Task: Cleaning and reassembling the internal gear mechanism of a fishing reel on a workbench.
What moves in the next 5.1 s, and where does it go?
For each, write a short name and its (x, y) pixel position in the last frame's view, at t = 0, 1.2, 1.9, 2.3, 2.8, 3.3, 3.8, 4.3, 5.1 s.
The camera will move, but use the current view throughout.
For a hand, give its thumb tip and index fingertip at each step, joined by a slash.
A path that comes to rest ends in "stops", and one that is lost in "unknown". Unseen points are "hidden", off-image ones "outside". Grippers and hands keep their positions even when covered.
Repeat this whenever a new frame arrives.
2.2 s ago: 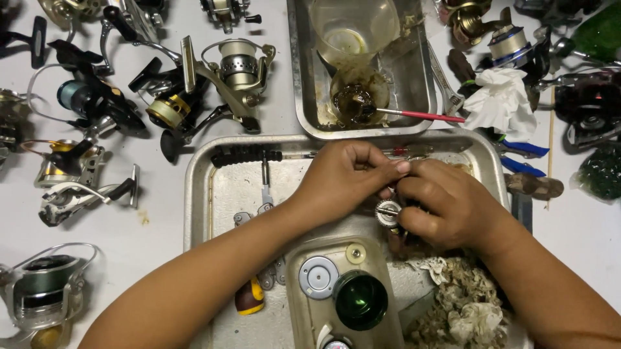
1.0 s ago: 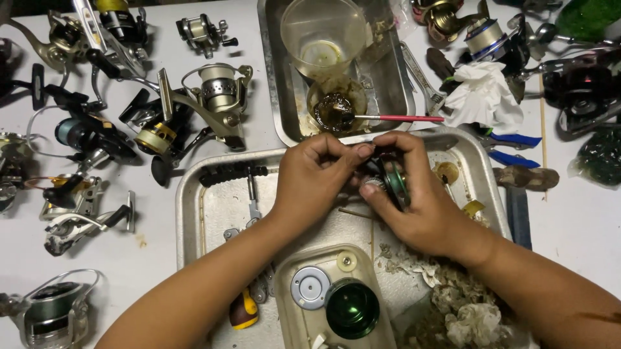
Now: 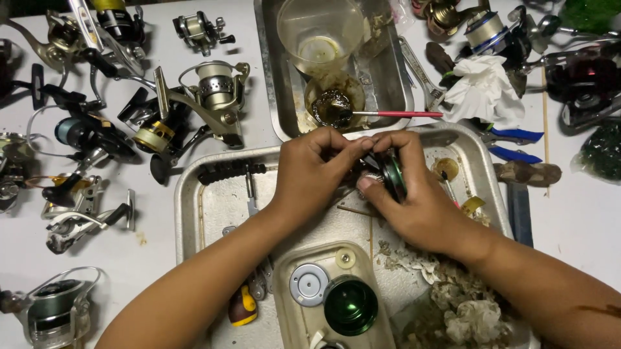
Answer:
green and black fishing reel: (384, 172) (394, 151) (388, 162) (391, 163) (392, 163) (392, 161) (391, 161) (393, 162) (398, 162)
left hand: (365, 144)/(349, 160) (350, 139)/(352, 129) (360, 147)/(361, 144) (362, 149)/(365, 141) (363, 150)/(371, 136) (364, 146)/(371, 135) stops
right hand: (366, 181)/(377, 149) (391, 145)/(392, 130) (377, 168)/(384, 145) (387, 162)/(392, 142) (406, 147)/(388, 142) (415, 137)/(386, 137) (404, 146)/(381, 141) (418, 139)/(391, 134) (418, 150)/(396, 140)

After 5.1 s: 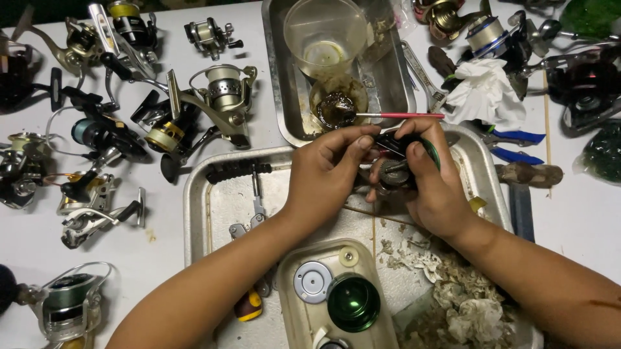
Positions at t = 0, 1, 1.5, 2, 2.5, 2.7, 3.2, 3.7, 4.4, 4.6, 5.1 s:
green and black fishing reel: (400, 161) (417, 164) (416, 165) (415, 167) (413, 170) (414, 166) (413, 162) (408, 154) (385, 156) (389, 167) (403, 151)
left hand: (366, 143)/(376, 132) (379, 152)/(386, 135) (387, 154)/(393, 138) (381, 152)/(387, 139) (382, 144)/(389, 141) (375, 152)/(380, 140) (350, 126)/(361, 129) (347, 140)/(349, 125) (336, 130)/(341, 124) (333, 127)/(337, 120) (346, 144)/(348, 133)
right hand: (419, 149)/(398, 140) (431, 147)/(404, 143) (431, 144)/(406, 140) (419, 158)/(404, 147) (404, 170)/(398, 154) (418, 157)/(400, 145) (412, 160)/(399, 146) (433, 128)/(398, 128) (384, 177)/(392, 122) (365, 199)/(401, 116) (435, 143)/(405, 120)

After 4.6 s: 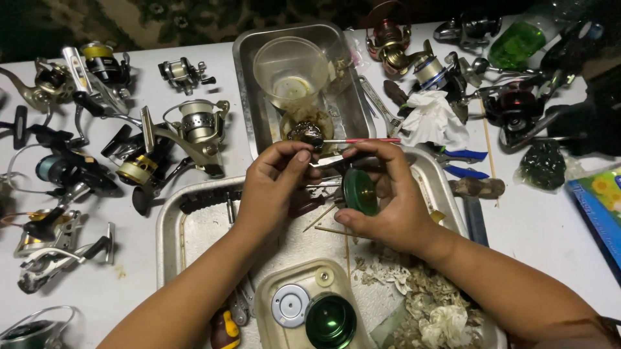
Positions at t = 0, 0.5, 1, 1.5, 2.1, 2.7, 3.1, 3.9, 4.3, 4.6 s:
green and black fishing reel: (355, 187) (367, 172) (364, 180) (360, 182) (361, 184) (359, 189) (367, 183) (360, 184) (358, 185) (361, 181)
left hand: (303, 153)/(307, 147) (316, 168)/(317, 158) (327, 172)/(323, 160) (338, 170)/(337, 162) (341, 171)/(329, 177) (337, 170)/(325, 178) (344, 177)/(337, 167) (339, 175)/(337, 164) (335, 166)/(333, 166) (332, 163)/(332, 161)
right hand: (337, 217)/(363, 142) (393, 163)/(368, 144) (391, 165)/(364, 148) (375, 180)/(369, 154) (376, 178)/(366, 159) (369, 191)/(362, 163) (386, 162)/(363, 156) (375, 174)/(362, 159) (371, 180)/(362, 163) (377, 174)/(363, 157)

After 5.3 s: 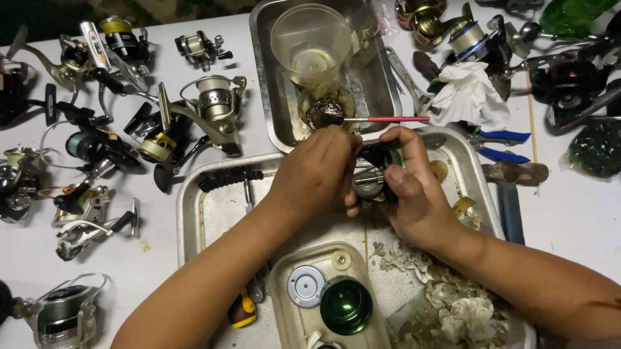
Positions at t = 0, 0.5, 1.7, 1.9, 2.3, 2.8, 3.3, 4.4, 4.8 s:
green and black fishing reel: (376, 170) (377, 168) (378, 164) (382, 163) (371, 184) (372, 163) (366, 154) (385, 159) (384, 160)
left hand: (351, 155)/(352, 148) (336, 129)/(338, 133) (347, 143)/(347, 145) (348, 151)/(346, 151) (318, 129)/(319, 127) (337, 164)/(339, 153) (329, 150)/(335, 142) (345, 158)/(345, 149) (347, 157)/(345, 155)
right hand: (388, 169)/(380, 145) (396, 160)/(381, 139) (395, 153)/(381, 138) (406, 141)/(379, 139) (375, 217)/(369, 145) (376, 185)/(370, 115) (363, 177)/(367, 99) (357, 169)/(360, 150) (355, 173)/(356, 153)

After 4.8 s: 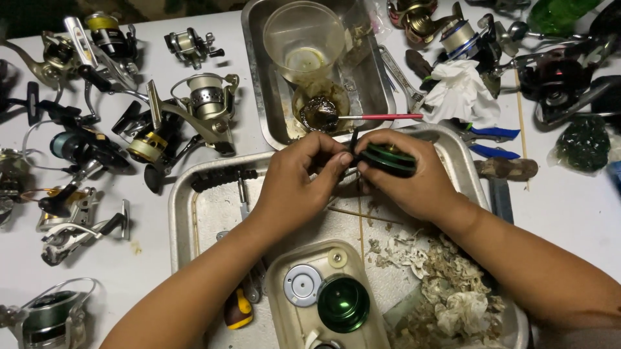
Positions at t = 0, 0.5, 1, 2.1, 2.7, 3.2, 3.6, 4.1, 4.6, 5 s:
green and black fishing reel: (383, 159) (383, 161) (384, 160) (381, 161) (378, 169) (379, 169) (382, 162) (386, 163) (385, 165) (379, 173)
left hand: (347, 156)/(344, 154) (349, 158)/(355, 122) (351, 147)/(347, 141) (341, 156)/(343, 145) (343, 148)/(345, 138) (343, 156)/(345, 147) (341, 155)/(345, 146) (341, 158)/(344, 150) (341, 158)/(344, 151) (342, 155)/(345, 146)
right hand: (354, 172)/(356, 152) (357, 174)/(356, 153) (356, 170)/(356, 149) (352, 170)/(354, 148) (348, 182)/(352, 156) (349, 182)/(352, 157) (354, 168)/(355, 147) (355, 169)/(357, 147) (349, 176)/(355, 147) (345, 187)/(352, 159)

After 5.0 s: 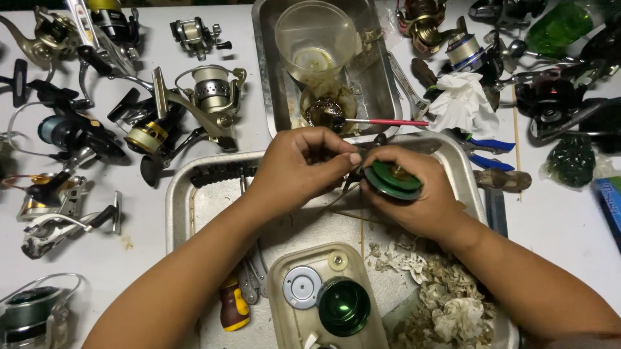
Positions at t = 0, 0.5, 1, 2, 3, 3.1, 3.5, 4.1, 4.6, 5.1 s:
green and black fishing reel: (390, 178) (393, 172) (400, 159) (391, 177) (388, 187) (386, 186) (389, 183) (384, 179) (384, 180) (400, 152)
left hand: (355, 158)/(358, 149) (354, 159)/(357, 150) (352, 168)/(355, 160) (359, 159)/(357, 148) (352, 172)/(347, 163) (354, 171)/(350, 161) (353, 169)/(352, 160) (344, 167)/(346, 159) (343, 165)/(345, 158) (350, 155)/(349, 144)
right hand: (355, 191)/(362, 163) (361, 180)/(366, 155) (374, 161)/(375, 147) (354, 184)/(362, 153) (392, 206)/(374, 169) (397, 207)/(375, 168) (391, 185)/(380, 172) (371, 174)/(379, 165) (379, 178)/(379, 165) (375, 158)/(378, 139)

